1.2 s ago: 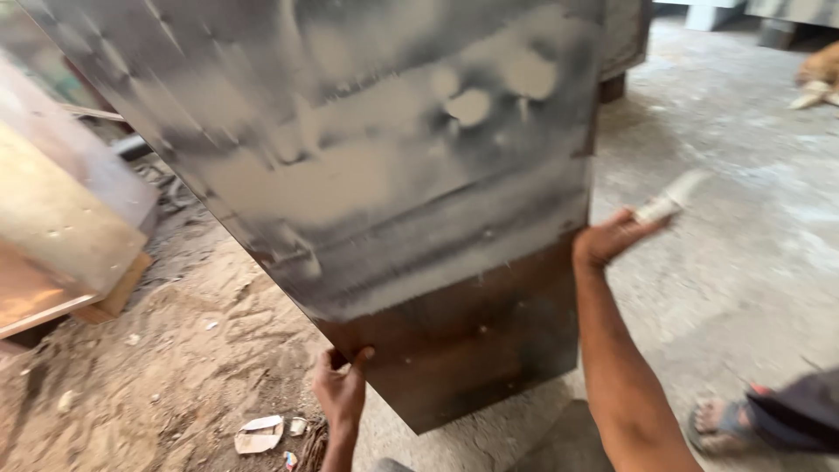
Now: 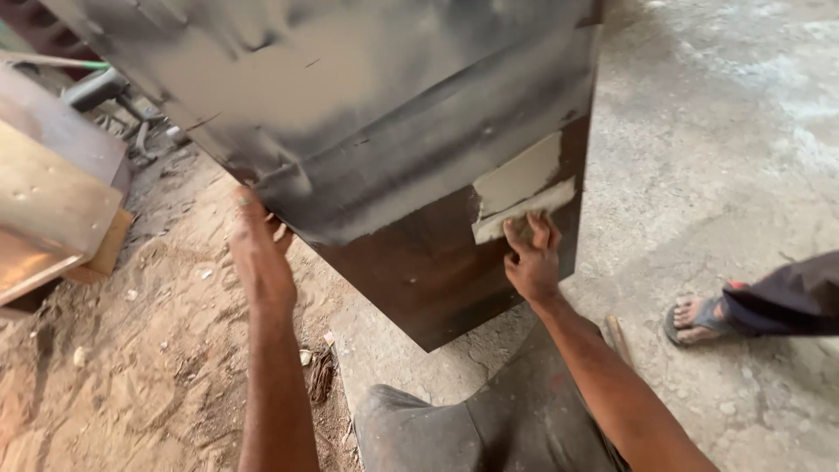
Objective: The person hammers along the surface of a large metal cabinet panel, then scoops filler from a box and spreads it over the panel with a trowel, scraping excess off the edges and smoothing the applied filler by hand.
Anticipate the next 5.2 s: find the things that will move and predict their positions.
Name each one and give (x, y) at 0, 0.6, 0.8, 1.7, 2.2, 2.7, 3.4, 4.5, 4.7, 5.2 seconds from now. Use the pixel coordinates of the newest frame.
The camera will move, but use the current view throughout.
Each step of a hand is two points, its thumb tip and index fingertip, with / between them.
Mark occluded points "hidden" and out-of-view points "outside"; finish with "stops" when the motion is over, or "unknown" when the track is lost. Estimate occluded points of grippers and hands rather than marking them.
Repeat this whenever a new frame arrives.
filler-coated metal trowel blades: (524, 214) (582, 162) (583, 137) (357, 260) (460, 287) (616, 145) (377, 227) (578, 280) (539, 245) (530, 229)
left hand: (237, 196)/(261, 194) (251, 234)/(289, 216) (248, 225)/(291, 213) (240, 193)/(304, 203) (232, 217)/(292, 202) (229, 231)/(292, 218) (219, 207)/(306, 207) (317, 305)/(349, 273) (337, 306)/(354, 277) (333, 320)/(355, 291)
right hand: (509, 248)/(500, 213) (560, 188)/(572, 162) (555, 161)/(567, 139) (305, 277)/(350, 237) (476, 296)/(461, 276) (585, 174)/(596, 150) (372, 270)/(375, 230) (555, 313)/(568, 279) (541, 281)/(529, 252) (518, 254)/(504, 230)

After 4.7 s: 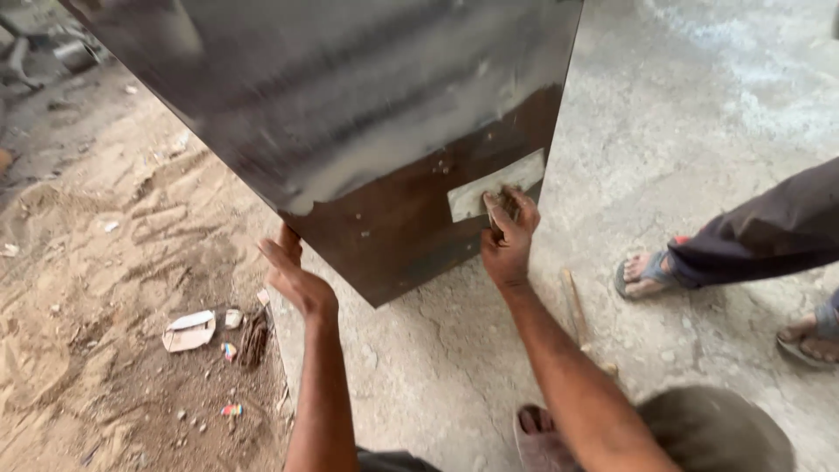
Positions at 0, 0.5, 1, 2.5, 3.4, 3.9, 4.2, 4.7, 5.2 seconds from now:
filler-coated metal trowel blades: (497, 187) (488, 172) (499, 128) (319, 233) (571, 122) (425, 160) (318, 214) (464, 229) (483, 225)
left hand: (261, 247)/(285, 218) (256, 264)/(286, 234) (230, 241)/(264, 211) (107, 344)/(140, 262) (225, 248)/(242, 204) (217, 251)/(229, 209) (154, 296)/(167, 240) (200, 262)/(230, 208) (223, 251)/(248, 203)
right hand: (496, 229)/(486, 194) (473, 200)/(460, 171) (477, 173)/(496, 140) (256, 252)/(310, 215) (548, 136)/(557, 104) (407, 194)/(414, 170) (308, 256)/(315, 221) (443, 252)/(452, 245) (474, 255)/(482, 219)

